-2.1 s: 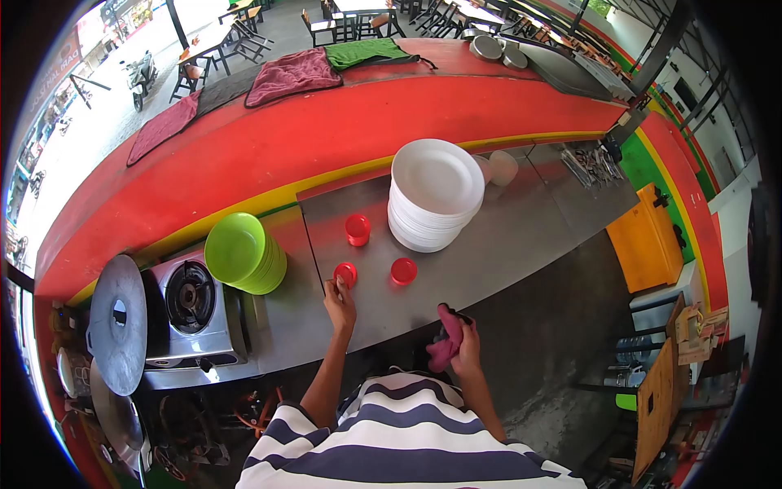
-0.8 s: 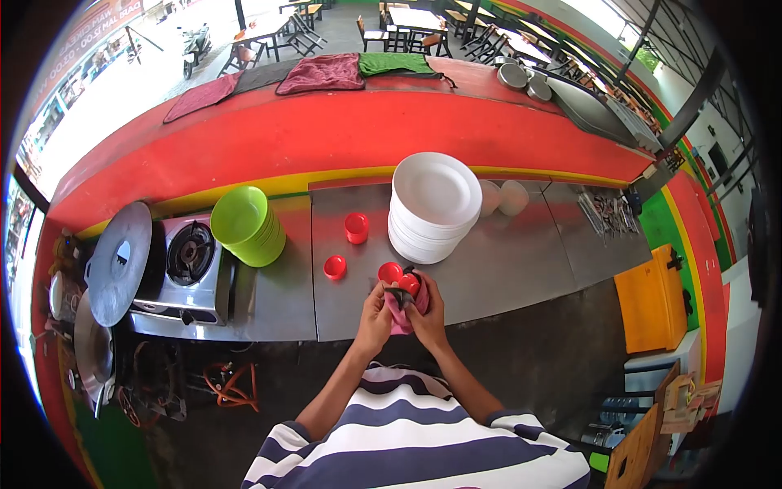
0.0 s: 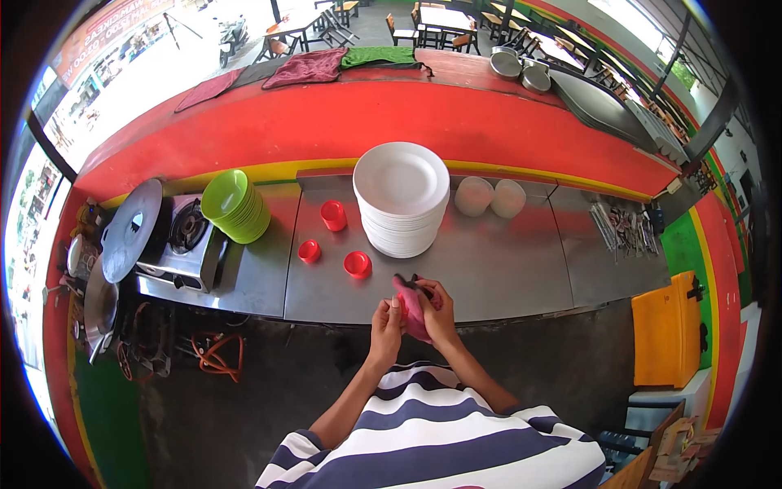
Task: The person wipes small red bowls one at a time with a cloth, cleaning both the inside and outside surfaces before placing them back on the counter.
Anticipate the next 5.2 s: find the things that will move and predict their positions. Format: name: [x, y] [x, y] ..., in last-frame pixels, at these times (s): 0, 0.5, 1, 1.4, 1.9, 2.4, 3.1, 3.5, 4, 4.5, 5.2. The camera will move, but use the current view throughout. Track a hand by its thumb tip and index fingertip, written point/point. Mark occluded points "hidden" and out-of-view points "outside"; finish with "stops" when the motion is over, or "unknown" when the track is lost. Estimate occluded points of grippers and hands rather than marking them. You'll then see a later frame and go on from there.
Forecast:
pink cloth: [413, 309] [402, 334] [391, 341] [410, 335] [414, 344] [439, 342] [439, 349] [450, 348] [423, 347] [366, 308] [361, 278]
small red bowl: [401, 303] [387, 333] [388, 328] [387, 321] [405, 339] [417, 342] [433, 346] [424, 335] [413, 322] [353, 291] [356, 253]
left hand: [394, 299]/[403, 305] [377, 330]/[388, 335] [374, 332]/[382, 329] [368, 320]/[383, 320] [404, 343]/[408, 337] [388, 338]/[396, 334] [424, 340]/[434, 333] [443, 337]/[452, 335] [402, 314]/[414, 309] [344, 280]/[347, 280] [353, 251]/[352, 242]
right hand: [414, 295]/[415, 281] [400, 321]/[396, 308] [388, 332]/[386, 312] [409, 327]/[407, 306] [413, 330]/[413, 321] [415, 359]/[410, 347] [431, 346]/[439, 330] [440, 342]/[444, 330] [422, 335]/[421, 329] [369, 300]/[372, 294] [361, 268]/[370, 257]

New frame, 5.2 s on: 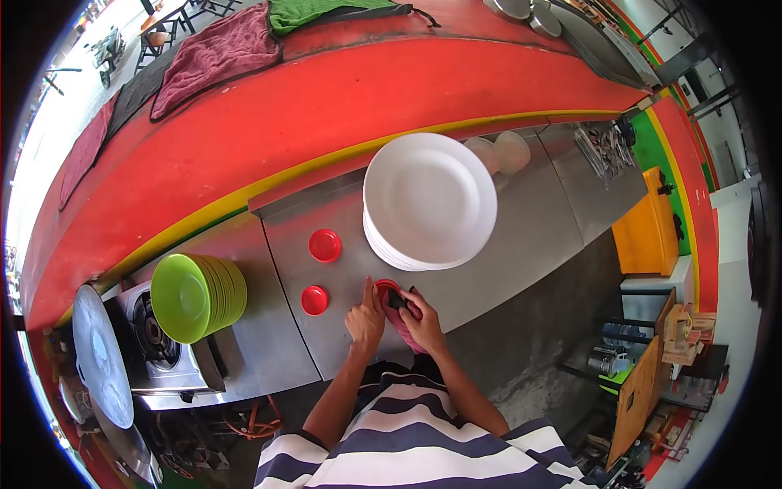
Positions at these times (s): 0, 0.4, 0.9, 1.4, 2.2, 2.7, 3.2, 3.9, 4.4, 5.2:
pink cloth: [406, 323] [412, 333] [413, 347] [355, 364] [377, 360] [391, 356] [390, 352] [367, 374] [375, 362] [366, 380]
small red bowl: [315, 300] [315, 300] [312, 299] [328, 314] [367, 348] [363, 349] [376, 350] [355, 359] [358, 358] [350, 374]
left hand: [378, 291]/[369, 278] [333, 307]/[318, 294] [316, 314]/[315, 302] [357, 358]/[372, 362] [345, 361]/[367, 364] [353, 359]/[364, 354] [352, 362]/[369, 359] [345, 383]/[344, 382] [347, 383]/[354, 375] [338, 383]/[343, 379]
right hand: [400, 311]/[403, 293] [420, 319]/[422, 311] [426, 334]/[427, 325] [359, 368]/[361, 349] [390, 345]/[378, 332] [408, 325]/[396, 333] [406, 356]/[388, 341] [379, 357]/[364, 347] [379, 354]/[373, 342] [359, 381]/[361, 363]

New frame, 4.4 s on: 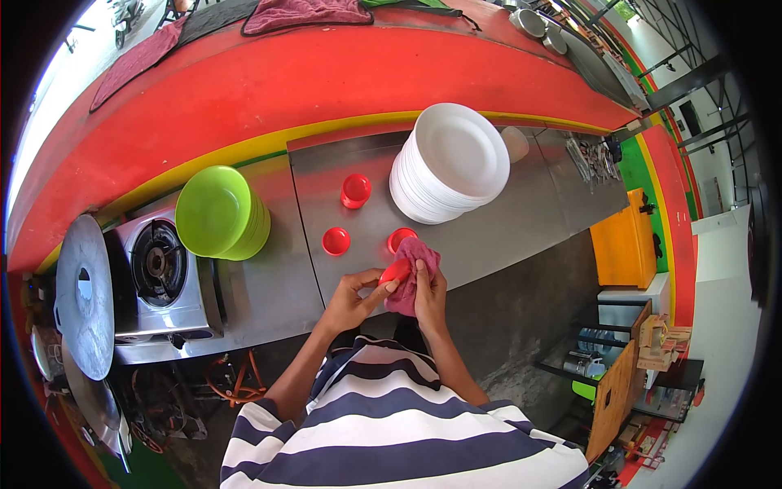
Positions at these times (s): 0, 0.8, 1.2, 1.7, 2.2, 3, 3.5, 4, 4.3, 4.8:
pink cloth: [413, 275] [407, 287] [402, 309] [403, 303] [397, 306] [410, 298] [435, 305] [456, 280] [457, 277] [455, 293]
small red bowl: [396, 273] [387, 288] [394, 290] [385, 300] [375, 302] [387, 284] [406, 240] stops
left hand: [393, 285]/[397, 282] [381, 289]/[383, 288] [382, 296]/[387, 291] [377, 304]/[384, 302] [366, 297]/[376, 301] [368, 279]/[382, 280] [406, 258]/[412, 246] [402, 254]/[398, 234] [350, 251]/[346, 239] [348, 249]/[346, 249]
right hand: [421, 262]/[411, 258] [404, 284]/[402, 273] [419, 288]/[401, 286] [410, 283]/[393, 293] [399, 285]/[384, 291] [425, 274]/[416, 274] [456, 286]/[446, 283] [471, 261]/[465, 260] [469, 257]/[463, 256] [479, 279]/[470, 270]

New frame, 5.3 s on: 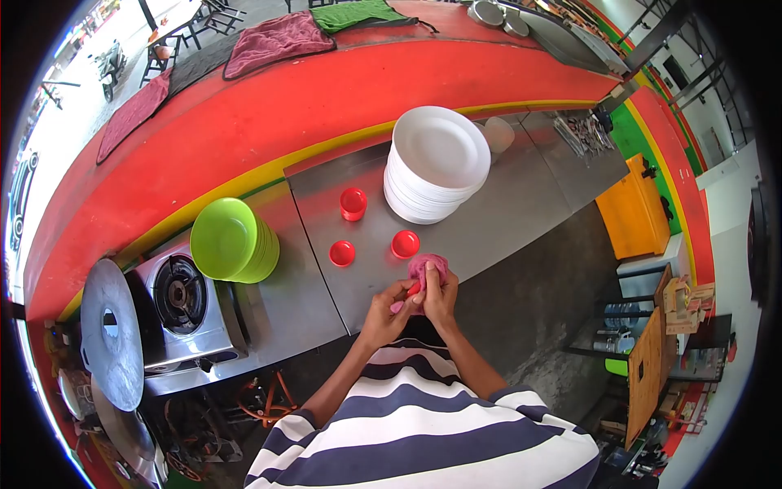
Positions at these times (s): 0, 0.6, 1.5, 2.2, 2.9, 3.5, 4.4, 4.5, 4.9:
pink cloth: [425, 271] [427, 324] [442, 448] [449, 468] outside [472, 424] [471, 371] [460, 377] [435, 356]
small red bowl: [414, 290] [419, 311] [429, 439] [443, 464] outside [461, 418] [456, 359] [444, 367] [413, 336]
left hand: [418, 293]/[420, 285] [406, 321]/[416, 318] [433, 447]/[431, 448] [447, 477]/[449, 474] outside [456, 427]/[464, 419] [444, 357]/[457, 356] [438, 352]/[448, 356] [391, 331]/[407, 326]
right hand: [428, 263]/[418, 272] [442, 290]/[425, 299] [451, 432]/[439, 432] [462, 456]/[451, 455] [445, 482]/[434, 481] [478, 406]/[466, 406] [485, 346]/[468, 347] [466, 354]/[451, 358] [423, 356]/[421, 346]

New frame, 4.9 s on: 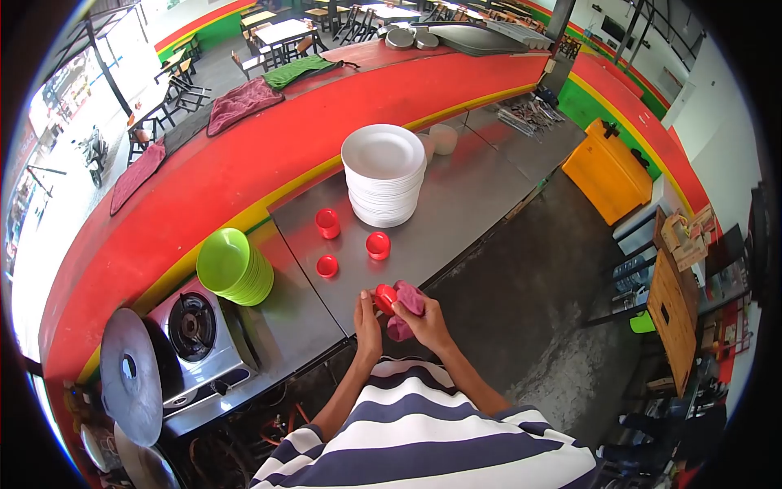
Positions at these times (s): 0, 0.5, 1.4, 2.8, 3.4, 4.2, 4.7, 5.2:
pink cloth: [407, 308] [369, 316] [383, 282] [413, 256] [402, 257] [339, 277] [336, 286] [333, 275]
small red bowl: [386, 298] [362, 302] [355, 283] [379, 242] stops
left hand: [361, 291]/[379, 291] [349, 295]/[366, 295] [334, 266]/[355, 264] [348, 251]/[335, 246] [328, 255]/[334, 259] [327, 271]/[334, 271] [312, 264]/[321, 268] [312, 260]/[320, 259]
right hand: [394, 308]/[394, 303] [365, 323]/[362, 308] [377, 262]/[375, 262] [411, 228]/[406, 237] [416, 238]/[407, 239] [339, 241]/[333, 255] [339, 244]/[331, 257] [341, 235]/[331, 247]

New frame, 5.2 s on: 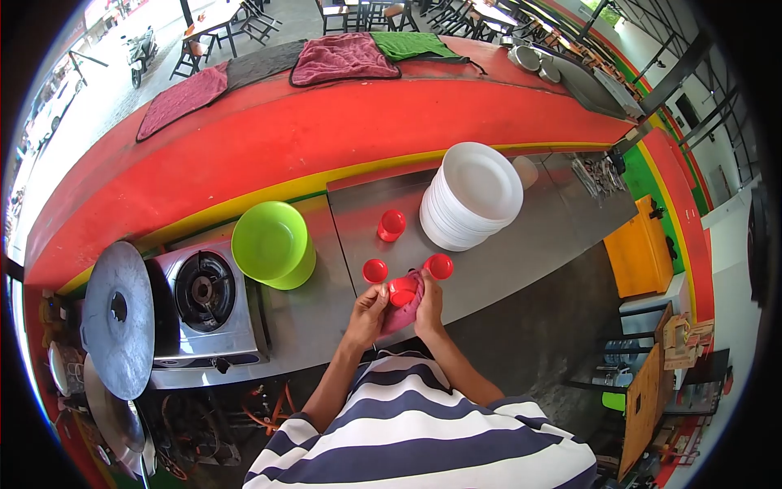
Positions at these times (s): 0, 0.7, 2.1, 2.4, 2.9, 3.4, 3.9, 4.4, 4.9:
pink cloth: [404, 309] [403, 299] [373, 332] [387, 326] [393, 323] [419, 317] [446, 316] [452, 298] [450, 299]
small red bowl: [402, 291] [390, 304] hidden [370, 304] [375, 300] [405, 306] [442, 284] [441, 264] [440, 264]
left hand: [389, 288]/[397, 289] [379, 300]/[391, 301] [367, 294]/[377, 290] [372, 298]/[378, 288] [375, 296]/[380, 282] [401, 292]/[406, 281] [440, 279]/[429, 266] [449, 259]/[437, 247] [445, 255]/[440, 247]
right hand: [428, 270]/[412, 277] [401, 284]/[395, 290] [372, 310]/[372, 300] [374, 319]/[377, 312] [387, 315]/[388, 310] [413, 308]/[417, 307] [454, 283]/[455, 290] [454, 265]/[456, 273] [448, 265]/[451, 272]

